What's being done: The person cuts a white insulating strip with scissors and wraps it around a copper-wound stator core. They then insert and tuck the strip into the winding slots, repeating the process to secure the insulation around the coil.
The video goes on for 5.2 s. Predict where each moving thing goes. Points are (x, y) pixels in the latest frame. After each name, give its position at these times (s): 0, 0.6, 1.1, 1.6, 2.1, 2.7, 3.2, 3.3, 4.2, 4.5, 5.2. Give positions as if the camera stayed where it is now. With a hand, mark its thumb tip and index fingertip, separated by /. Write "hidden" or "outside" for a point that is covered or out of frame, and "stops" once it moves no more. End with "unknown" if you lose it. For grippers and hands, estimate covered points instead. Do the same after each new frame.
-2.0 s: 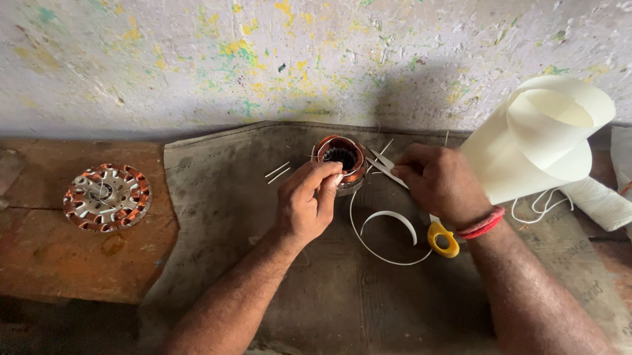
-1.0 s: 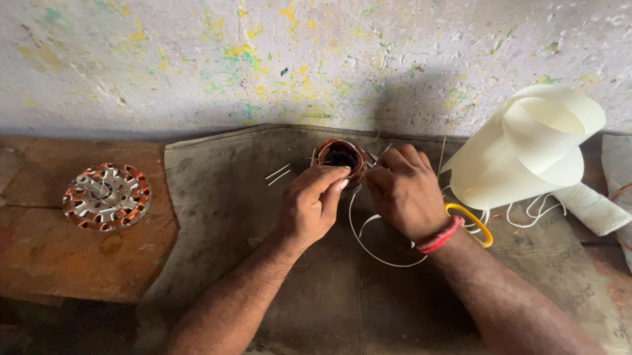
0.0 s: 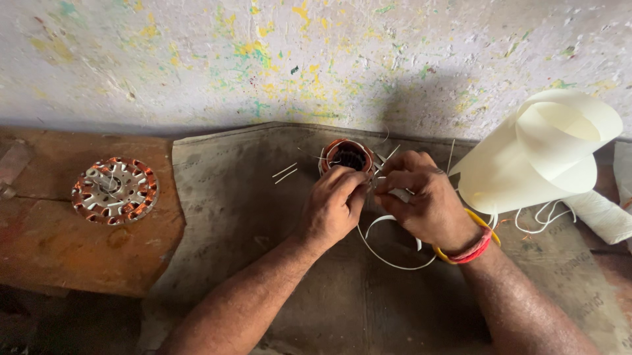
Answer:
right hand: (382, 202)/(379, 192) (376, 197)/(375, 189) (392, 189)/(399, 182) (406, 172)/(408, 166) (397, 187)/(399, 164) (381, 181)/(383, 179) (377, 198)/(369, 177) (384, 192)/(367, 173) (375, 205)/(374, 198) (375, 203)/(376, 198) (381, 196)/(386, 191)

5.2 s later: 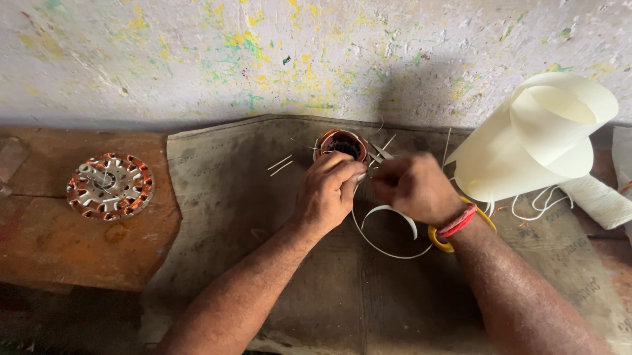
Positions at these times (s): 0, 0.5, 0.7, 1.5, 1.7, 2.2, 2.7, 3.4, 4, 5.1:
right hand: (373, 187)/(377, 182) (376, 176)/(372, 174) (370, 194)/(377, 192) (371, 190)/(371, 187) (372, 186)/(374, 181) (377, 174)/(375, 178) (381, 167)/(385, 164) (375, 178)/(379, 175) (376, 171)/(382, 176) (391, 155)/(396, 155)

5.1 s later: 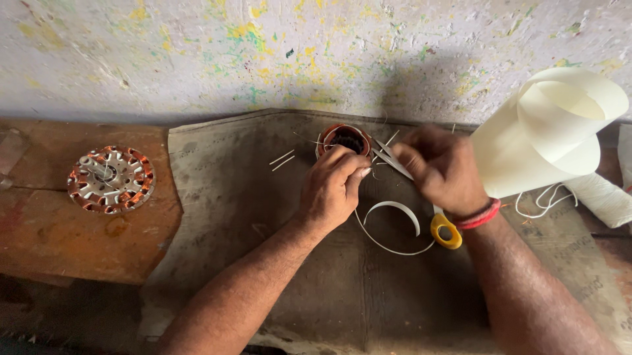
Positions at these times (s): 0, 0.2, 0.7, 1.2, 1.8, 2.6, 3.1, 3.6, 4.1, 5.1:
yellow-handled scissors: (437, 215) (437, 215) (437, 215) (437, 215) (437, 215) (437, 215) (437, 215) (437, 215) (431, 190) (431, 194)
right hand: (396, 150)/(401, 150) (376, 183)/(377, 172) (377, 180)/(376, 171) (371, 190)/(373, 185) (381, 161)/(383, 164) (373, 189)/(375, 183) (382, 159)/(384, 160) (375, 184)/(377, 188) (448, 222)/(456, 199) (433, 255)/(443, 218)

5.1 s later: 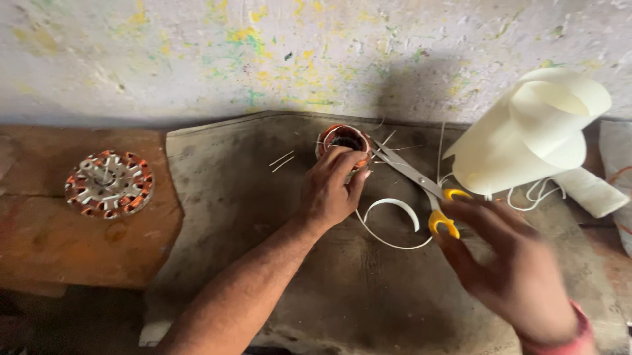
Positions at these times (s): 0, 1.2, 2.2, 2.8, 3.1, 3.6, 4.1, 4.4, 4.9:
yellow-handled scissors: (431, 188) (438, 270) (406, 250) (444, 246) (444, 223) (413, 227) stops
roll of white insulation sheet: (529, 133) (529, 133) (529, 133) (529, 133) (551, 140) (534, 136) stops
right hand: (434, 246)/(442, 211) (457, 324)/(450, 273) (409, 293)/(408, 246) (442, 269)/(451, 251) (434, 242)/(432, 231) (376, 189)/(363, 160) (377, 175)/(364, 164) (373, 166)/(370, 161) (371, 162)/(372, 156)

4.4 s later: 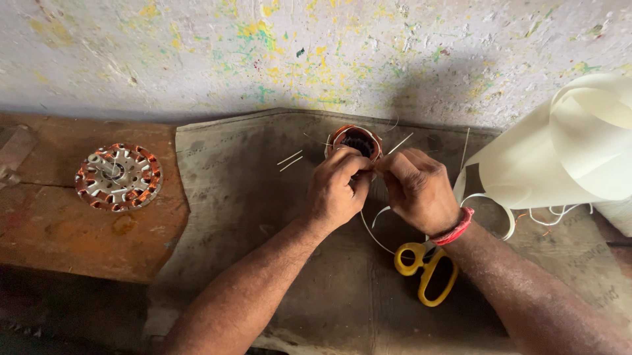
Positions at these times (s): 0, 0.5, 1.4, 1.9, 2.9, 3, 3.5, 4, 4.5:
left hand: (369, 171)/(369, 166) (370, 171)/(371, 166) (374, 168)/(371, 163) (360, 173)/(366, 160) (361, 167)/(363, 160) (361, 167)/(363, 160) (359, 164)/(358, 156) (352, 164)/(355, 159) (350, 160)/(353, 156)
right hand: (386, 171)/(382, 166) (384, 167)/(385, 161) (433, 241)/(428, 214) (367, 189)/(364, 175) (381, 161)/(383, 156) (379, 158)/(383, 154) (383, 155)/(386, 142) (367, 173)/(371, 160) (374, 165)/(372, 156)

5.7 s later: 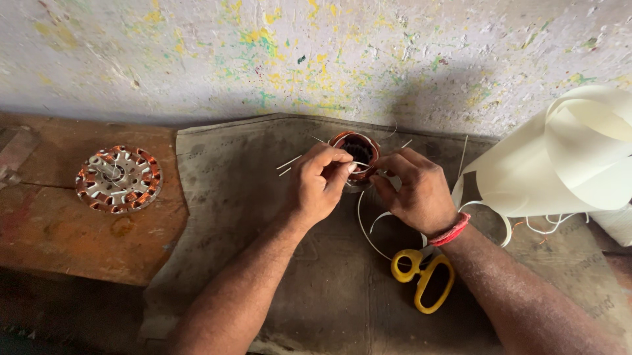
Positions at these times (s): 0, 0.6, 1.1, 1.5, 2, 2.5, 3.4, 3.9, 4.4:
left hand: (352, 164)/(347, 159) (364, 168)/(350, 167) (361, 166)/(349, 167) (367, 169)/(354, 172) (368, 172)/(361, 166) (344, 172)/(342, 162) (328, 160)/(333, 152) (327, 169)/(335, 156) (327, 170)/(336, 156)
right hand: (375, 180)/(376, 165) (373, 181)/(374, 165) (374, 181)/(376, 165) (373, 180)/(378, 168) (374, 182)/(378, 166) (371, 181)/(366, 167) (369, 183)/(359, 168) stops

